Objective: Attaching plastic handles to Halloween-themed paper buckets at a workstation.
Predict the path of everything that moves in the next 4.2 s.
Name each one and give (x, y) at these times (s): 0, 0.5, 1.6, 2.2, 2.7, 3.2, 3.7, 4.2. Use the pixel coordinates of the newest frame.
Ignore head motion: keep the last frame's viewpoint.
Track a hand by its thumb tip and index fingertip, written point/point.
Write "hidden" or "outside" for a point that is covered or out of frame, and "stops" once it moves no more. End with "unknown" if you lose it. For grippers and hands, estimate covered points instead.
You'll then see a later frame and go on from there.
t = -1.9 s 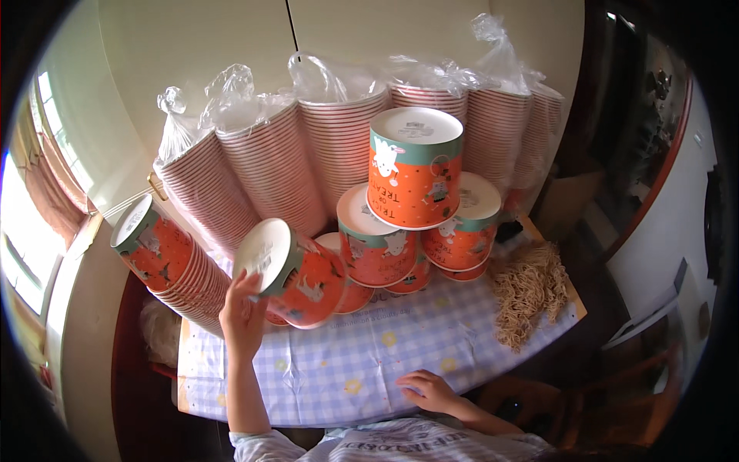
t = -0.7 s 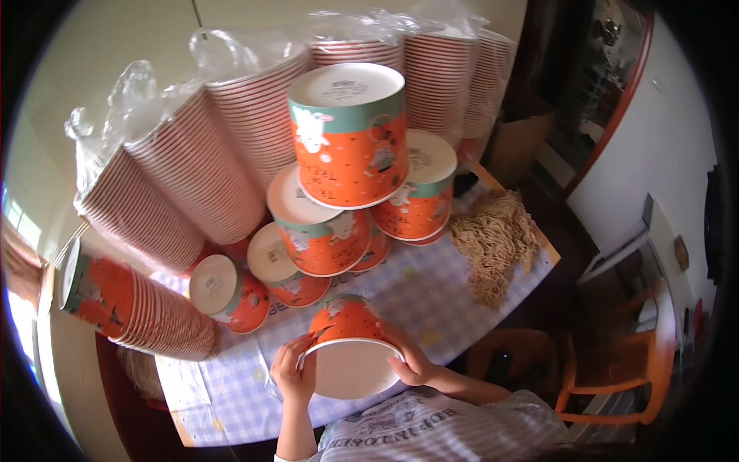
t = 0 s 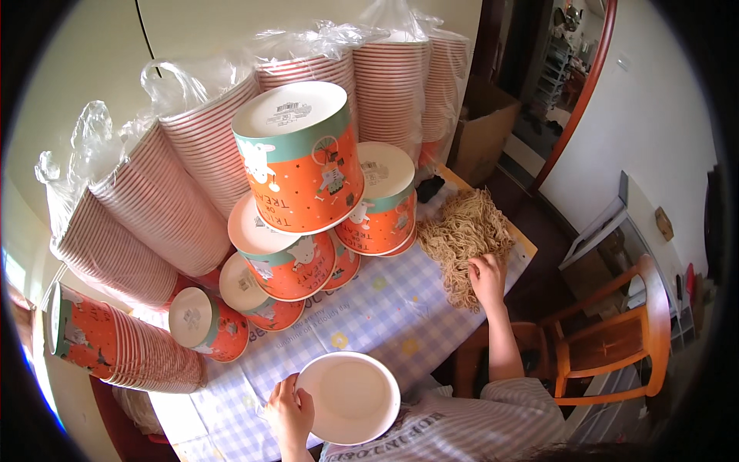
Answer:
beige twine handle: hidden hidden (333, 373) (306, 384) (298, 381) (316, 387) (334, 399) (335, 400)
left hand: (301, 391)/(296, 377) (303, 391)/(293, 376) (339, 394)/(336, 382) (305, 391)/(296, 391) (302, 387)/(292, 386) (321, 412)/(313, 411) unknown
right hand: (472, 266)/(472, 260) (460, 266)/(461, 265) (341, 366)/(338, 361) (314, 387)/(308, 377) (298, 378)/(295, 373) (320, 380)/(315, 381) (339, 392)/(333, 393) (342, 396)/(335, 398)

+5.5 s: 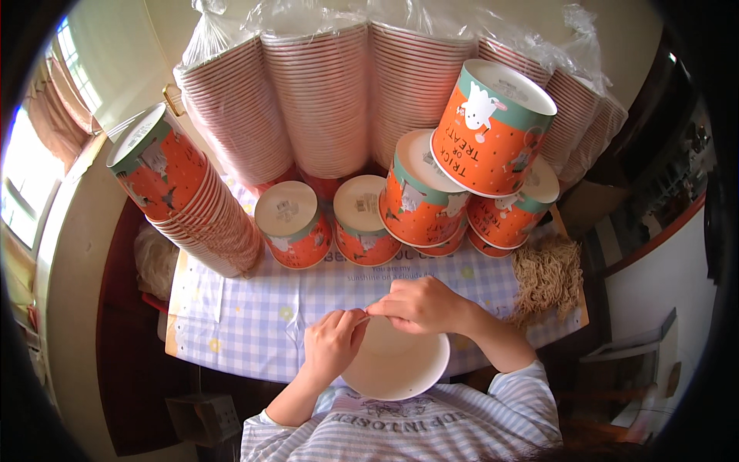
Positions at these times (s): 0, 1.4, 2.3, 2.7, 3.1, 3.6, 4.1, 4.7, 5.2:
orange Halloween paper bucket: (395, 356) (382, 341) (368, 367) stops
beige twine handle: (368, 313) (376, 289) (384, 308) (393, 304) (398, 311) (396, 309) (395, 316) (388, 313) (388, 312)
left hand: (365, 322)/(361, 318) (363, 284)/(360, 284) (389, 309)/(383, 298) (391, 316)/(389, 309) (392, 318)/(391, 313) (392, 319)/(393, 314) (387, 314)/(389, 311) (386, 316)/(380, 309) (383, 312)/(376, 304)
right hand: (389, 315)/(374, 309) (385, 295)/(383, 285) (391, 309)/(386, 304) (397, 304)/(393, 293) (405, 310)/(400, 304) (410, 309)/(400, 306) (405, 319)/(407, 314) (387, 323)/(394, 306) (388, 317)/(397, 302)

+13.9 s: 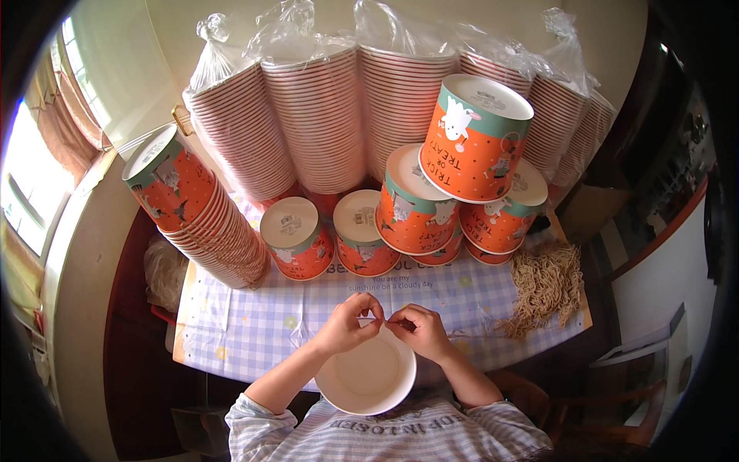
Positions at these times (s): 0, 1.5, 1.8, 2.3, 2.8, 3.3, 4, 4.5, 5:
right hand: (390, 325)/(392, 320) (393, 325)/(396, 318) (394, 324)/(397, 320) (395, 328)/(396, 324) (406, 318)/(408, 315) (403, 320)/(404, 318) (400, 325)/(400, 323) (398, 322)/(399, 318) (396, 313)/(398, 312)

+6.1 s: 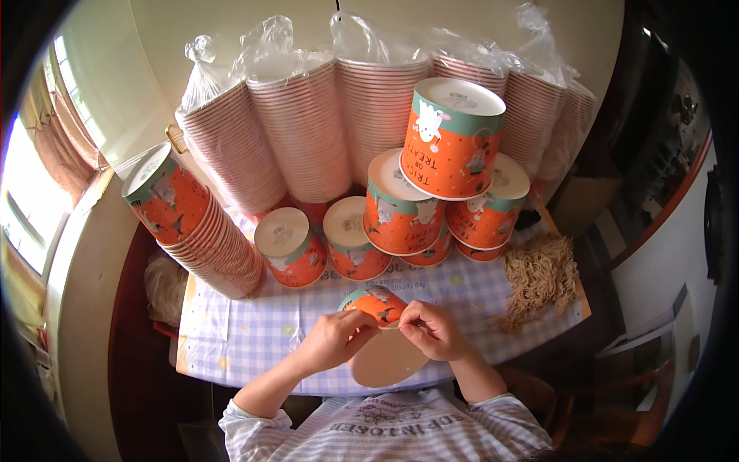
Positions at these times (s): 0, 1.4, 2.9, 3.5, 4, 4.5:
orange Halloween paper bucket: (383, 337) (399, 336) (386, 338) (374, 339) (384, 326) (386, 321)
beige twine handle: (393, 326) (422, 376) (424, 366) (421, 378) (417, 374) (448, 377)
left hand: (372, 332)/(373, 325) (415, 377)/(413, 369) (411, 390)/(411, 389) (410, 400)/(413, 397) (397, 369)/(396, 363) (403, 336)/(404, 322)
right hand: (404, 327)/(404, 327) (391, 398)/(393, 394) (427, 366)/(419, 368) (426, 362)/(418, 365) (427, 394)/(419, 391) (478, 416)/(471, 413)

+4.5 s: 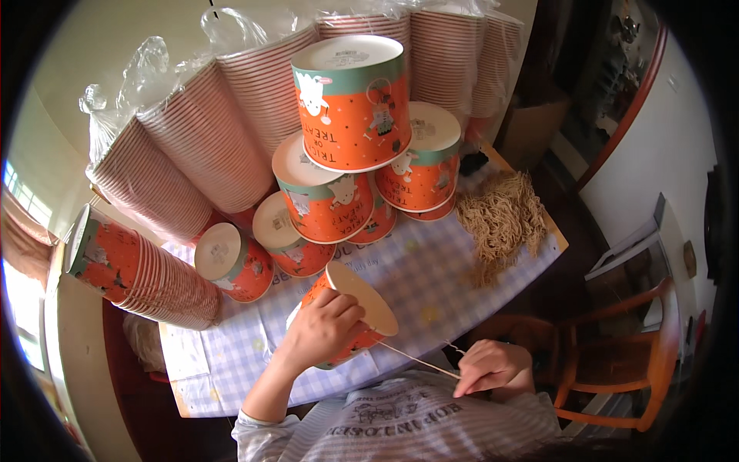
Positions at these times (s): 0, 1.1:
orange Halloween paper bucket: (344, 314) (315, 351)
beige twine handle: (421, 362) (390, 328)
left hand: (363, 328)/(359, 314) (275, 362)/(275, 356)
right hand: (467, 394)/(457, 394) (441, 258)/(426, 263)

